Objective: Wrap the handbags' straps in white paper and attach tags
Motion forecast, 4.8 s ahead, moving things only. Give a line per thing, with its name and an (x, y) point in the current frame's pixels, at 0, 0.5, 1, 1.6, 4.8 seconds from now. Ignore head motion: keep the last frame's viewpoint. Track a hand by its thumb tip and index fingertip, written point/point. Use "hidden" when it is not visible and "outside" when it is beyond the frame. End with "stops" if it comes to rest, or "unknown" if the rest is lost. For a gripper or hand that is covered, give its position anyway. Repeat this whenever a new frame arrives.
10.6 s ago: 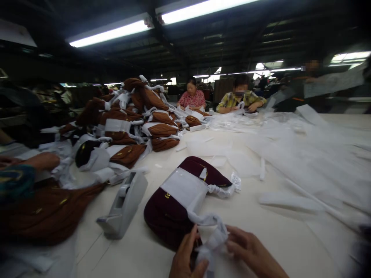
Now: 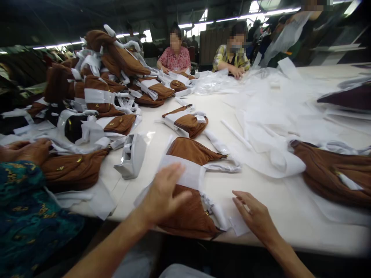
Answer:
brown handbag with paper band and tag: (184, 181) (181, 177) (178, 178) (176, 182) (198, 140)
left hand: (188, 191)/(186, 167) (189, 225)/(202, 206) (218, 228)/(214, 215) (196, 223)/(198, 215) (348, 190)/(334, 198)
right hand: (236, 200)/(232, 192) (220, 242)/(220, 241) (242, 230)/(236, 224) (204, 221)/(198, 198) outside

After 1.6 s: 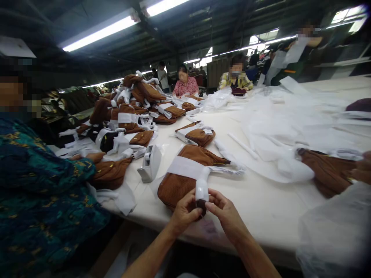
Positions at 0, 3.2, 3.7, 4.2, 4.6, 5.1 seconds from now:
brown handbag with paper band and tag: (185, 175) (203, 145) (203, 145) (184, 164) stops
clear bubble wrap bag: (336, 228) outside (284, 211) stops
left hand: (201, 209)/(204, 205) (347, 189)/(337, 199) (289, 189)/(289, 187) (204, 189)/(205, 185) (206, 192)/(207, 181) (201, 197)/(203, 180)
right hand: (207, 203)/(204, 190) outside unknown

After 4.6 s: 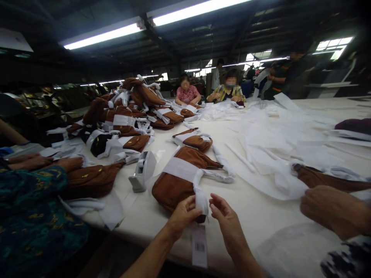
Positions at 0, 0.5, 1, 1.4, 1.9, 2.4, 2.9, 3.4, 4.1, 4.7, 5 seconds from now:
left hand: (203, 211)/(205, 198) (198, 216)/(200, 196) (195, 213)/(192, 208) (196, 213)/(193, 211) (194, 210)/(191, 210) (192, 208)/(190, 212) (197, 208)/(188, 205) (195, 205)/(190, 206) (189, 206)/(187, 205) (187, 192)/(189, 193) (184, 192)/(185, 193)
right hand: (211, 206)/(210, 197) (202, 211)/(199, 204) (199, 208)/(198, 204) (198, 210)/(198, 202) (196, 208)/(196, 205) (194, 207)/(193, 203) (194, 207)/(195, 205) (194, 207)/(198, 209) (189, 213)/(188, 210) (192, 209)/(189, 202) (192, 203)/(200, 193)

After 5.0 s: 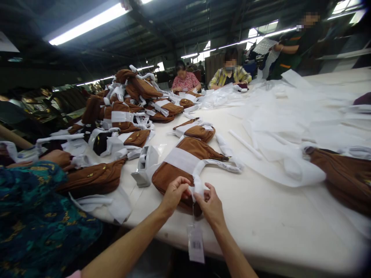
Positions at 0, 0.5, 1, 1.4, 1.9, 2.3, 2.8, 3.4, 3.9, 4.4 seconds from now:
small white paper piece: hidden hidden hidden (225, 207) (225, 207) (232, 210) (216, 204) (197, 203) (190, 198) (189, 197)
left hand: (187, 184)/(188, 184) (201, 200)/(188, 181) (211, 212)/(205, 197) (204, 203)/(207, 203) (200, 203)/(202, 197) (198, 202)/(201, 197) (197, 202)/(199, 197) (196, 202)/(187, 186) (196, 205)/(191, 193) (195, 202)/(190, 195)
right hand: (197, 194)/(204, 183) (216, 193)/(215, 190) (257, 198)/(256, 184) (222, 185)/(218, 193) (211, 176)/(209, 183) (237, 200)/(225, 194) (214, 193)/(215, 195) (198, 188)/(194, 185) (204, 196)/(204, 196) (200, 197)/(201, 187)

